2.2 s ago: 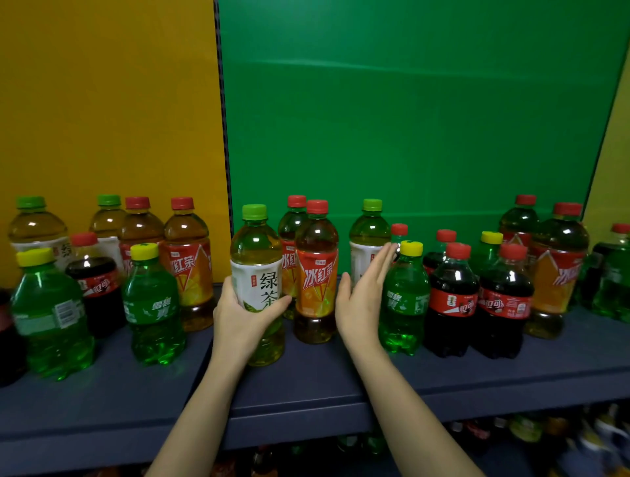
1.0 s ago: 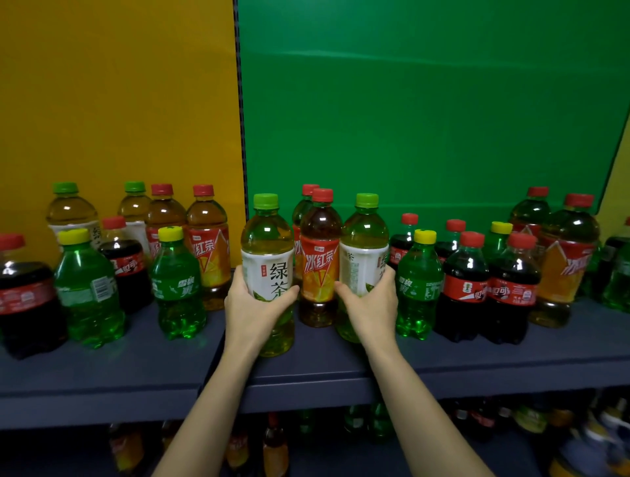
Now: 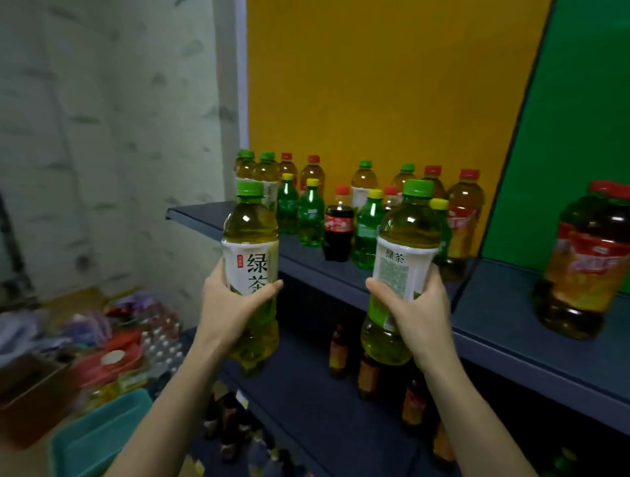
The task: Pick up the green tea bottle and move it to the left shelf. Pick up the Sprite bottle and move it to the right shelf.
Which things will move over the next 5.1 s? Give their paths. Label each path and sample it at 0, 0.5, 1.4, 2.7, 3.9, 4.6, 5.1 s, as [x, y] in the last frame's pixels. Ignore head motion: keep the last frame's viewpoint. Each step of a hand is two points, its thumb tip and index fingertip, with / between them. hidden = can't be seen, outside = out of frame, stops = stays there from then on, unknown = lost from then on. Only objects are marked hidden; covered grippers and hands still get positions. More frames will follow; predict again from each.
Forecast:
green tea bottle: [251, 275] [113, 226] [181, 177] [212, 180] stops
green tea bottle: [404, 272] [236, 226] [214, 185] [227, 188] stops
left hand: [286, 285]/[261, 263] [139, 238]/[118, 218] [190, 180]/[182, 170] [192, 184]/[195, 183] [238, 193]/[242, 192] [289, 208]/[278, 186] [284, 209]/[277, 195]
right hand: [366, 279]/[396, 260] [209, 230]/[236, 217] [195, 186]/[217, 179] [227, 205]/[226, 197] [254, 212]/[261, 203] [287, 214]/[318, 199] [277, 217]/[296, 208]

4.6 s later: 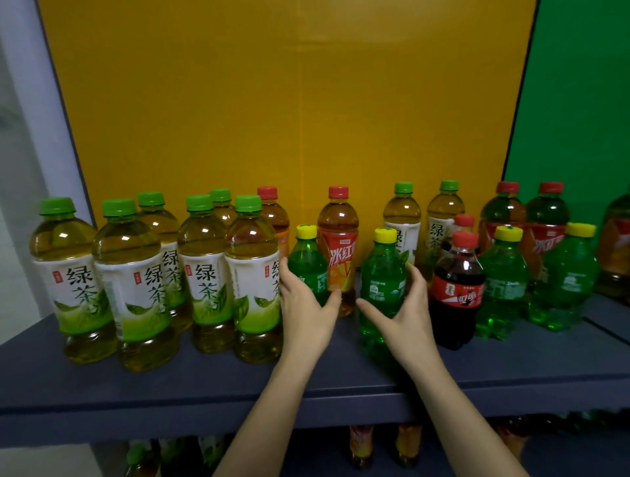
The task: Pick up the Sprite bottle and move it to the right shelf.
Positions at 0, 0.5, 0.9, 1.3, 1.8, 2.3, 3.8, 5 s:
Sprite bottle with yellow cap: [307, 279] [323, 293] [423, 301] outside outside outside outside outside
Sprite bottle with yellow cap: [383, 288] [398, 305] [584, 360] outside outside outside outside outside
left hand: [341, 288]/[285, 252] [359, 298]/[323, 274] [479, 316]/[431, 262] outside outside outside outside outside
right hand: [355, 301]/[398, 260] [362, 318]/[387, 289] [539, 370]/[562, 334] outside outside outside outside outside

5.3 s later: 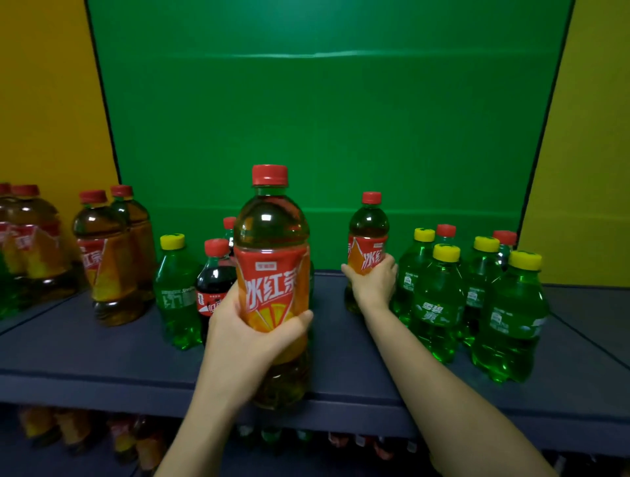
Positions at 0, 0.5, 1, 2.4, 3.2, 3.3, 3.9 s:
iced black tea bottle: [273, 287] [176, 294] outside outside outside stops
iced black tea bottle: [367, 252] [366, 278] [167, 328] outside outside stops
left hand: [312, 328]/[287, 287] [233, 327]/[193, 289] outside outside outside outside outside
right hand: [345, 264]/[379, 254] [325, 292]/[361, 264] [92, 375]/[152, 304] outside outside outside outside

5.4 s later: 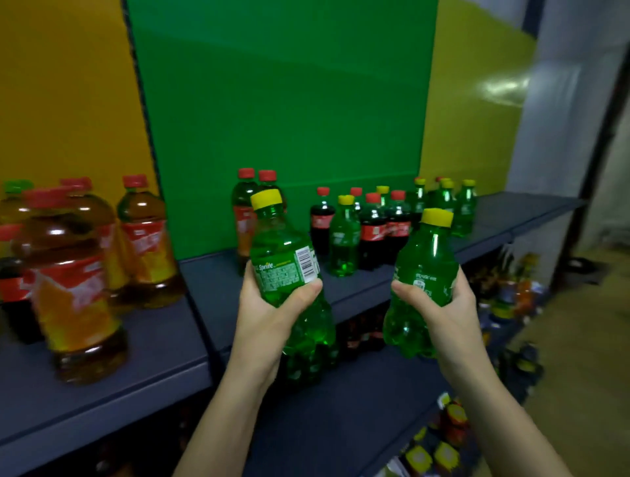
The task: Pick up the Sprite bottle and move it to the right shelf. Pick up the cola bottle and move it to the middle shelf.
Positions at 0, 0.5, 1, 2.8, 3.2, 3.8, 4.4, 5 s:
Sprite bottle with yellow cap: [290, 285] [485, 262] [481, 225] [460, 211] stops
Sprite bottle with yellow cap: [423, 283] [596, 268] [560, 227] [494, 201] stops
cola bottle with red cap: hidden hidden [425, 188] [425, 188] [426, 191] [424, 190] [435, 150] [475, 124]
cola bottle with red cap: hidden hidden [449, 188] [449, 188] [453, 187] [440, 195] [466, 153] [498, 125]
left hand: [334, 295]/[293, 253] [519, 261]/[480, 239] [503, 225]/[479, 213] [437, 165]/[426, 165] [434, 192]/[418, 187] [437, 197]/[421, 195] [442, 144]/[438, 141] [486, 109]/[482, 112]
right hand: [388, 283]/[415, 259] [565, 266]/[587, 247] [539, 225]/[556, 212] [455, 189]/[446, 181] [460, 201]/[447, 189] [452, 211]/[437, 196] [470, 155]/[461, 145] [508, 128]/[498, 118]

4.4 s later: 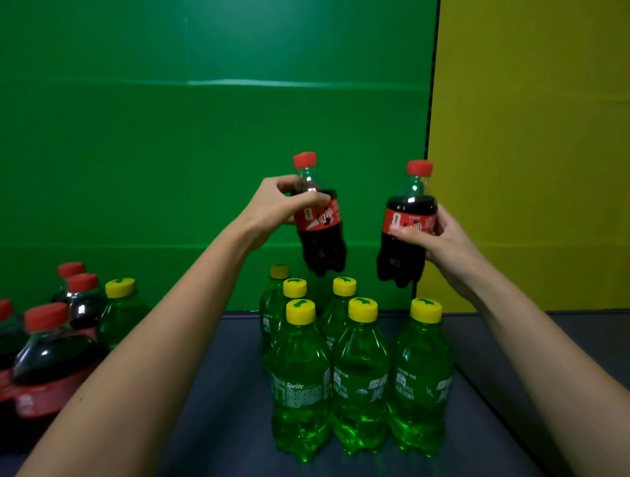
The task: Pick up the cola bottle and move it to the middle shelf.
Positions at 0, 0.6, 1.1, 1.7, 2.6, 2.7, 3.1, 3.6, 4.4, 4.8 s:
cola bottle with red cap: [318, 214] [167, 161] outside outside outside stops
cola bottle with red cap: [408, 224] [333, 159] [85, 305] [102, 395] [110, 381] stops
Sprite bottle with yellow cap: [123, 317] [123, 317] [123, 317] [123, 317] [123, 317] [123, 317] [121, 313] [160, 302] [179, 283] [317, 393]
left hand: [329, 202]/[323, 194] [183, 109]/[172, 120] outside outside outside outside outside outside outside [91, 344]/[83, 315]
right hand: [391, 234]/[398, 206] [307, 168]/[316, 137] [13, 334]/[92, 266] [48, 420]/[103, 355] [147, 313]/[147, 302] [143, 313]/[142, 302] [123, 314]/[111, 318] [146, 292]/[171, 278] [183, 201]/[250, 183] [320, 268]/[376, 239]

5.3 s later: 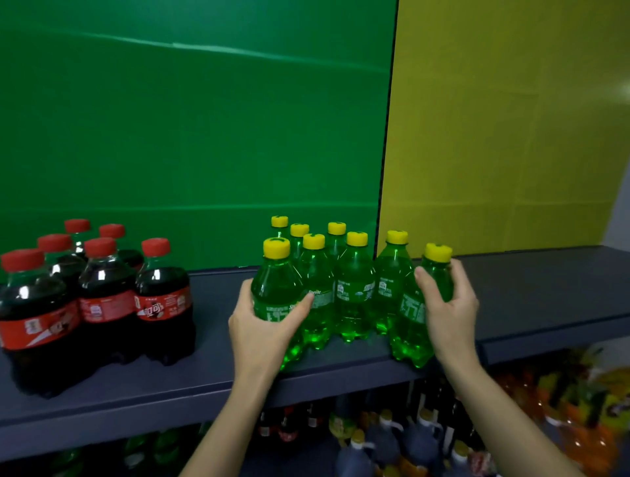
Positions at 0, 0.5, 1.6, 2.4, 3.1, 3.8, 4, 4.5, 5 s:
Sprite bottle with yellow cap: [279, 303] [287, 293] [285, 293] hidden hidden hidden hidden hidden hidden
Sprite bottle with yellow cap: [423, 306] [405, 286] [402, 289] hidden hidden hidden hidden hidden hidden
left hand: [310, 295]/[285, 279] [314, 283]/[280, 273] [12, 448]/outside unknown
right hand: [419, 266]/[434, 246] [389, 253]/[399, 246] [252, 339]/[244, 336] outside outside outside outside outside outside

